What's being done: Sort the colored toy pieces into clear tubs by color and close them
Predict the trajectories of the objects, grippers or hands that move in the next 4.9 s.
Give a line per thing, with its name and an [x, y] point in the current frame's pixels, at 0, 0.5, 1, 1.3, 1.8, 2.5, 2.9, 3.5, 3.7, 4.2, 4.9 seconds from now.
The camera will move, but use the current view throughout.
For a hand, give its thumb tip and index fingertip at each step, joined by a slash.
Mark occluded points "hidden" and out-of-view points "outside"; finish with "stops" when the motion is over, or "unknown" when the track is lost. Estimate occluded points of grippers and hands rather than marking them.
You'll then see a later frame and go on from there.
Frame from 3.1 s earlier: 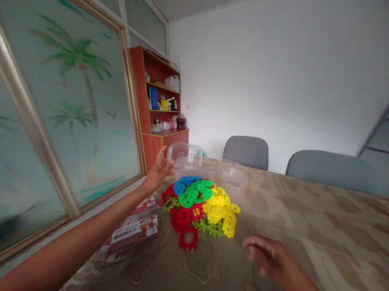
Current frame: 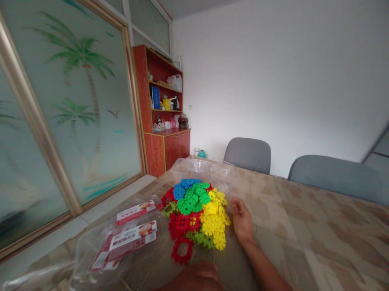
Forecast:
clear plastic tub: [222, 186] [222, 186] [222, 186] [222, 186] [220, 180] [272, 189] [289, 220] [300, 225] [300, 225] [295, 222] [310, 229]
clear plastic tub: [198, 176] [198, 176] [198, 176] [199, 174] [201, 172] [216, 153] [264, 174] [280, 196] [283, 198] [302, 202] [302, 202]
right hand: [233, 201]/[230, 199] [228, 205]/[223, 206] [233, 202]/[227, 195] [220, 184]/[220, 180] [209, 175]/[210, 170] [263, 197]/[253, 189] [297, 242]/[282, 235] [339, 229]/[328, 224] [321, 218]/[310, 206] [296, 210]/[295, 204] [314, 215]/[313, 210]

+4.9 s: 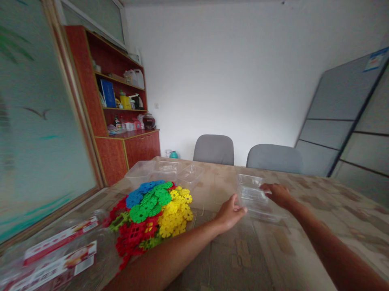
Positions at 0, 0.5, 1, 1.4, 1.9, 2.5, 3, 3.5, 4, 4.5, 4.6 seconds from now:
clear plastic tub: [168, 170] [168, 170] [168, 170] [167, 169] [170, 170] [193, 172] [222, 195] [225, 200] stops
clear plastic tub: [192, 173] [192, 173] [192, 173] [192, 173] [191, 173] [216, 176] [218, 175] [220, 176] [224, 181] [221, 179] [221, 179]
left hand: [247, 210]/[240, 195] [248, 223]/[244, 202] [206, 201]/[214, 199] [156, 173]/[159, 171] [170, 174]/[170, 170] [187, 176]/[189, 177] [226, 207]/[226, 209] [220, 186]/[220, 180] stops
right hand: [263, 193]/[262, 188] [281, 185]/[273, 182] [290, 187]/[284, 184] [225, 198]/[218, 195] [191, 187]/[191, 182] [220, 174]/[221, 171] [261, 192]/[254, 186] [258, 193]/[254, 188] [262, 191]/[254, 188] [276, 192]/[269, 188] [275, 190]/[268, 187]

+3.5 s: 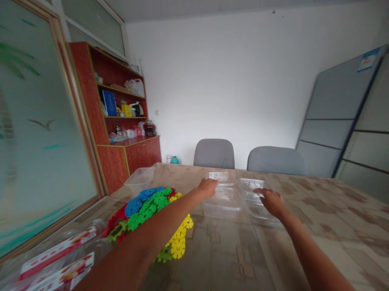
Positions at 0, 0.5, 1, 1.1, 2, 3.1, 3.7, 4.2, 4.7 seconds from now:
clear plastic tub: [263, 209] [266, 211] [267, 210] [267, 210] [270, 211] [271, 211] [265, 208] [268, 210] [266, 207]
clear plastic tub: [140, 178] [140, 178] [140, 178] [140, 178] [144, 176] [199, 184] [197, 182] stops
left hand: [220, 190]/[220, 185] [221, 191]/[221, 187] [223, 191]/[222, 187] [222, 190]/[221, 187] [151, 183]/[151, 179] [208, 197]/[208, 194] [209, 196]/[211, 188] [233, 222]/[233, 201] [221, 209]/[223, 192]
right hand: [259, 196]/[255, 191] [264, 195]/[255, 192] [278, 195]/[271, 191] [277, 193]/[270, 190] [236, 195]/[231, 196] [277, 198]/[275, 194] [278, 198]/[274, 193] [261, 197]/[255, 191] [252, 188]/[246, 185]

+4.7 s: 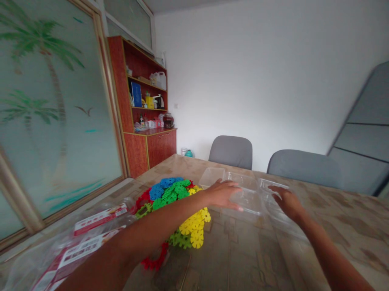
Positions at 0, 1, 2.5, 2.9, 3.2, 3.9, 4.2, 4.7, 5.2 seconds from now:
pile of colored toy pieces: [173, 207] [177, 215] [200, 270] [177, 253] [167, 248] [177, 253] stops
clear plastic tub: [289, 215] [276, 214] stops
stack of clear labeled lids: [88, 240] [88, 240] [88, 240] [88, 240] [88, 240] [88, 240] [53, 227] [57, 235] [68, 257]
left hand: [241, 209]/[243, 192] [177, 182]/[177, 180] [215, 283]/[228, 249] [128, 273]/[150, 232] [127, 273]/[147, 238] [124, 268]/[141, 241] [122, 264]/[137, 241] [126, 263]/[140, 240] [126, 266]/[138, 241]
right hand: [274, 192]/[267, 189] [204, 187]/[204, 184] unknown

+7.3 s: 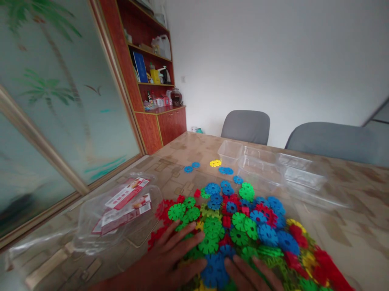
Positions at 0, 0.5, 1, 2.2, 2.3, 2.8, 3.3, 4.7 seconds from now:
pile of colored toy pieces: [234, 230] [232, 214] [236, 217] [241, 207] [242, 205] [232, 214] [239, 221] [240, 237]
left hand: outside/[213, 267] [242, 290]/[256, 265] [153, 231]/[167, 207] [153, 216]/[161, 209] [153, 217]/[161, 209] [206, 175]/[208, 167] [236, 183]/[238, 179] outside/[212, 231]

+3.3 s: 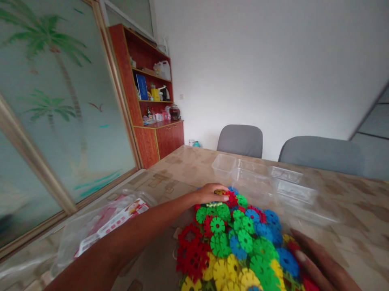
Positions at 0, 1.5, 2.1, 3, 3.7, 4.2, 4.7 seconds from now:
pile of colored toy pieces: [234, 242] [233, 260] [239, 246] [240, 256] [237, 253] [243, 243] [237, 251]
left hand: [229, 200]/[231, 194] outside/[202, 254] outside/[231, 246] [210, 196]/[209, 187] [208, 203]/[210, 202] [206, 259]/[214, 233] [221, 195]/[220, 187]

